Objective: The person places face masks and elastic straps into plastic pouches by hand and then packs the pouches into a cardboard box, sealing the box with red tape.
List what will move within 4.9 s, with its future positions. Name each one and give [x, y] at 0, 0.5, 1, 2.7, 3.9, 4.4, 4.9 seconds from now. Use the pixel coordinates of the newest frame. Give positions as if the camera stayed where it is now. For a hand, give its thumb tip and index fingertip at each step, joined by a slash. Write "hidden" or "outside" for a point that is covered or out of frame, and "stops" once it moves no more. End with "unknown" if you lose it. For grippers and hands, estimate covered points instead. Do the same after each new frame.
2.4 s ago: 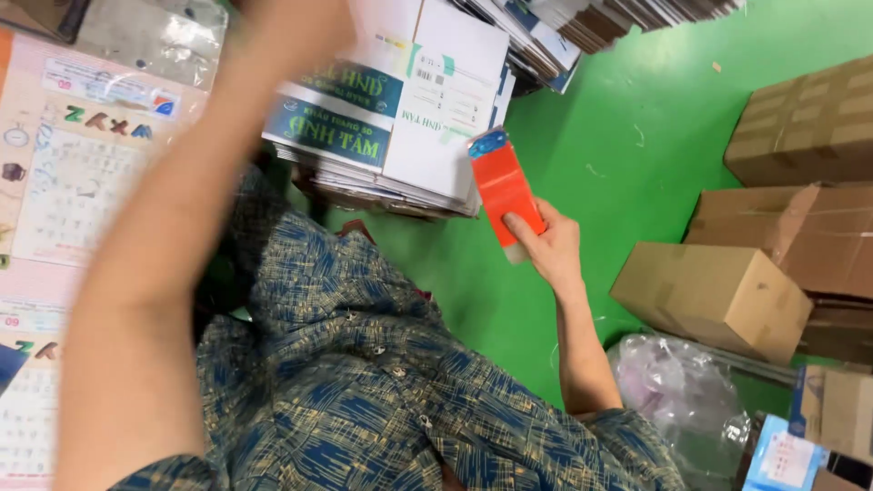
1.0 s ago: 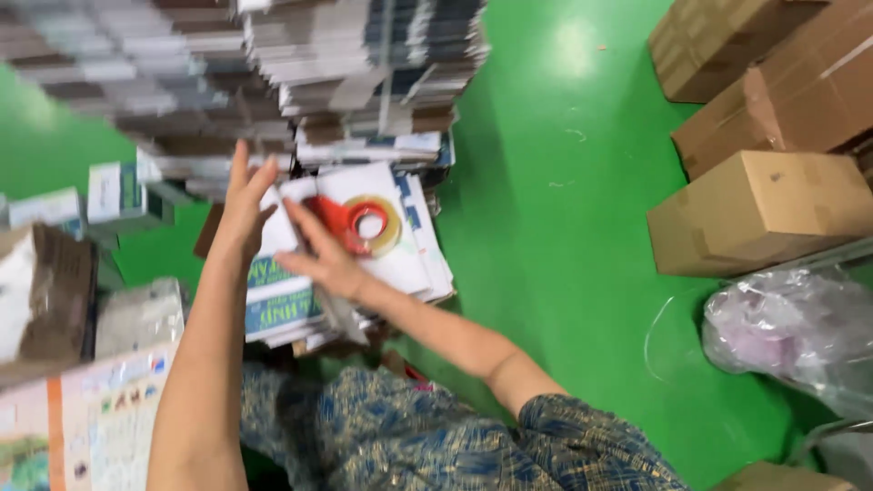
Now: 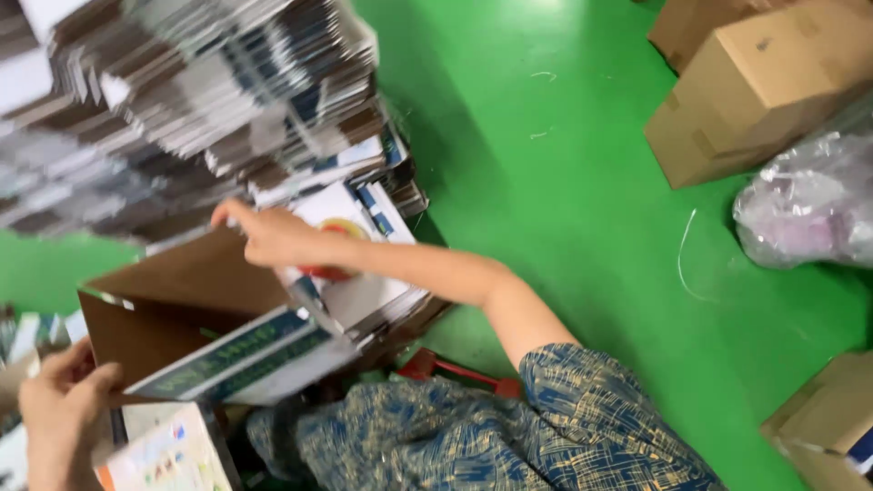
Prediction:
red tape dispenser: [334, 250] [334, 250] [334, 250] [334, 250] [370, 95] [215, 176] [163, 183]
white and teal cardboard box: [211, 321] [248, 255] [273, 255] [300, 170] [312, 190] [327, 194] [348, 176]
left hand: [106, 366]/[100, 333] [213, 288]/[179, 264] [265, 289]/[213, 244] [296, 182]/[250, 169] [255, 178]/[254, 170] [225, 189]/[242, 164] [260, 185]/[270, 173]
right hand: [251, 245]/[218, 218] [261, 181]/[218, 166] [276, 185]/[224, 164] unknown

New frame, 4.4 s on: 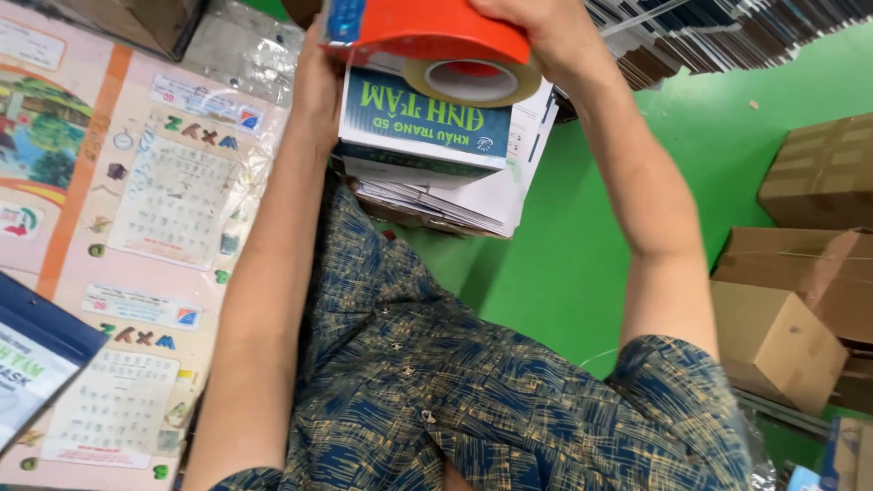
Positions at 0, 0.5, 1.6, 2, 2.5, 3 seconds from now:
red tape dispenser: [436, 41] [429, 16] outside outside outside [538, 67]
white and teal cardboard box: [423, 116] [426, 106] [430, 84] [441, 88] [466, 84] [397, 110]
left hand: [321, 21]/[351, 7] [327, 37]/[348, 34] outside [336, 2]/outside [355, 29]/[340, 5] [328, 89]/[305, 49]
right hand: [487, 2]/[480, 5] outside outside outside outside [628, 41]/[625, 37]

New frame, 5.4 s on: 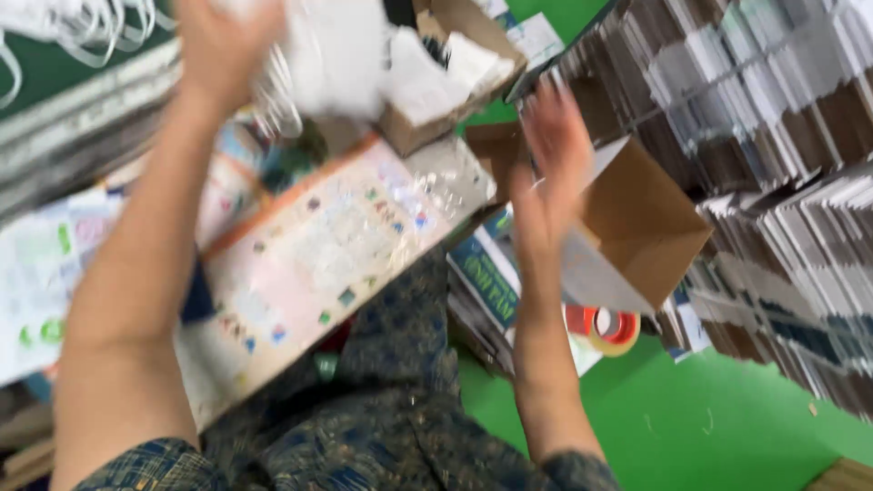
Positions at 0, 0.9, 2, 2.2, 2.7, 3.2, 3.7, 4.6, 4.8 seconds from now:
bundle of white face masks: hidden [307, 265] [331, 339] [311, 268] [285, 288] hidden hidden hidden hidden
bundle of white face masks: hidden hidden hidden hidden hidden hidden hidden [84, 113] [112, 60]
plastic mask pouch with blue top: [55, 280] [55, 280] [55, 280] [57, 322] [160, 287] [254, 294] [290, 338] [163, 386] [163, 386]
right hand: [515, 168]/[553, 114] [342, 309]/[399, 228] [309, 316]/[301, 256] [305, 302]/[302, 283] [277, 322]/[283, 278] [330, 308]/[316, 292] [342, 339]/[319, 327] [249, 142]/[236, 81] unknown

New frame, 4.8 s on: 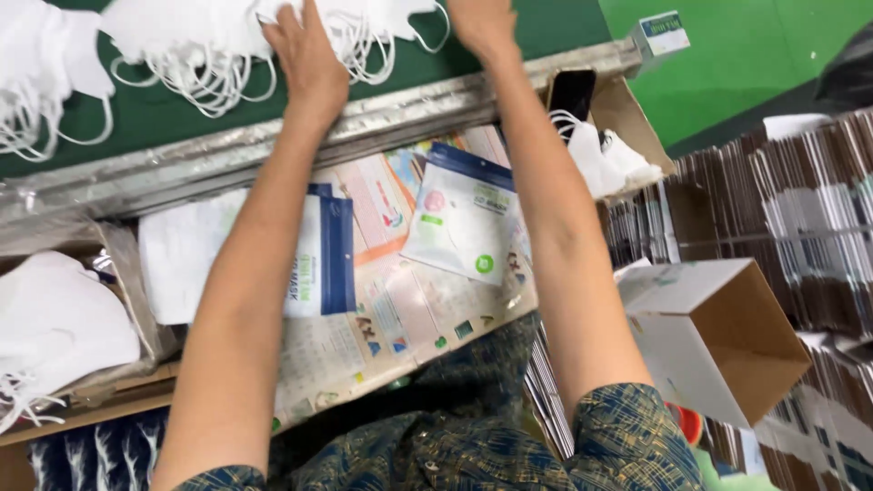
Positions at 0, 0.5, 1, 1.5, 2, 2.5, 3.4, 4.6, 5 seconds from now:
bundle of white face masks: [368, 27] [396, 124] [393, 255] [399, 246] [411, 285] [396, 200] [412, 195] hidden hidden
bundle of white face masks: [191, 48] [191, 48] [191, 48] [191, 48] [191, 48] [191, 48] [191, 48] [191, 48] [351, 47]
plastic mask pouch with blue top: [245, 256] [245, 256] [245, 256] [245, 256] [245, 256] [211, 224] [387, 255] [435, 210] [435, 210]
left hand: [318, 55]/[313, 2] [362, 144]/[363, 98] [406, 293]/[368, 207] [417, 287]/[349, 203] [389, 280]/[399, 262] [313, 189]/[308, 198] [417, 226]/[409, 187] unknown

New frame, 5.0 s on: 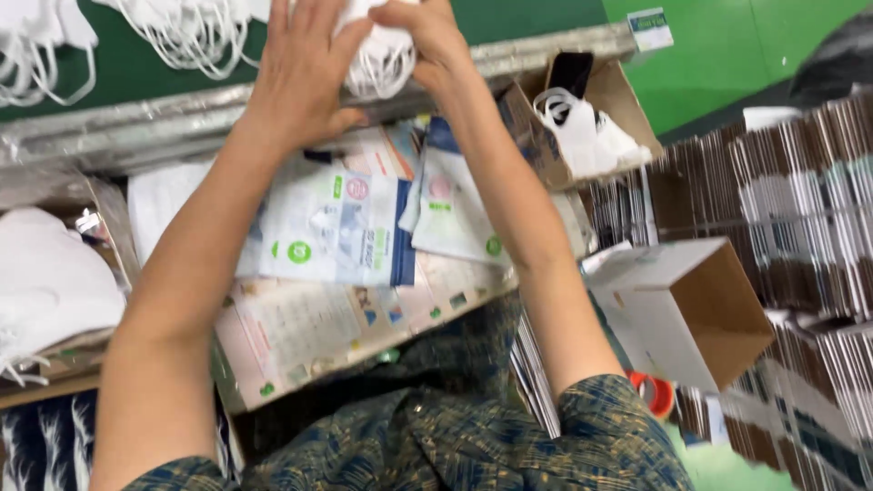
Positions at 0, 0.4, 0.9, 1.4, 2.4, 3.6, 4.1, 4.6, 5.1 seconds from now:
bundle of white face masks: [378, 52] [375, 247] [409, 282] [505, 213] [375, 178] hidden hidden hidden hidden
bundle of white face masks: [184, 27] hidden hidden hidden hidden hidden hidden hidden [428, 253]
plastic mask pouch with blue top: [334, 225] [334, 225] [334, 225] [316, 198] [337, 231] [459, 227] [474, 164] [491, 198] [491, 198]
left hand: [350, 87]/[356, 25] [394, 265]/[344, 189] [414, 294]/[426, 227] [386, 182]/[366, 171] [366, 177]/[351, 134] [478, 203]/[470, 199] unknown
right hand: [374, 17]/outside [381, 278]/[388, 226] [389, 278]/[400, 237] [481, 235]/[508, 207] [387, 204]/[392, 174] [488, 212]/[501, 210] [483, 164]/[549, 109] [421, 154]/[456, 76] [429, 266]/[432, 231]

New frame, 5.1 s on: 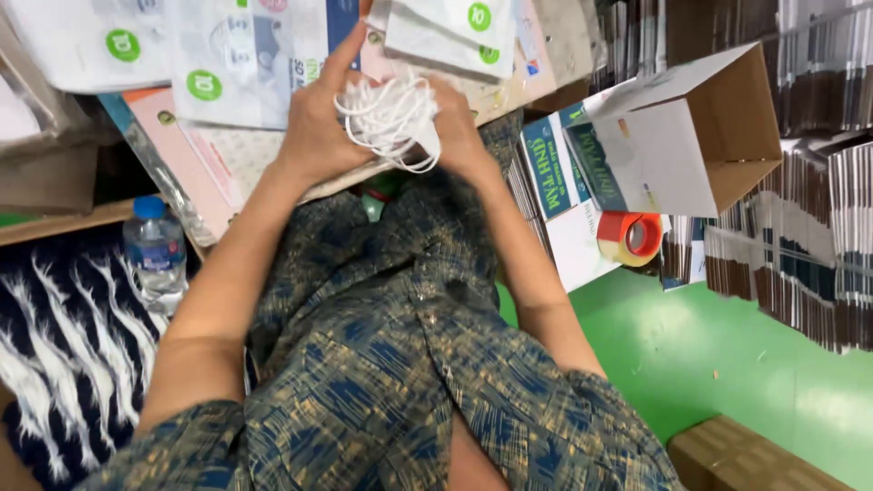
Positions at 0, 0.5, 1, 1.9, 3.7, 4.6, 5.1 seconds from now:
bundle of white face masks: [389, 119] [410, 141] [425, 59] [391, 95] hidden hidden hidden
bundle of white face masks: hidden hidden hidden hidden hidden [375, 149] [388, 75]
plastic mask pouch with blue top: [259, 61] [259, 61] [222, 40] [357, 111] outside stops
plastic mask pouch with blue top: [96, 44] [96, 44] [96, 44] [96, 44] [96, 44] [96, 44] [159, 44]
left hand: [394, 146]/[358, 33] [401, 152]/[400, 74] [326, 44]/[315, 45] [375, 86]/[353, 4] unknown
right hand: [391, 135]/[392, 89] [392, 145]/[402, 90] [409, 94]/[429, 58] [423, 109]/[416, 94] outside [385, 133]/[381, 84] [391, 98]/[400, 70]

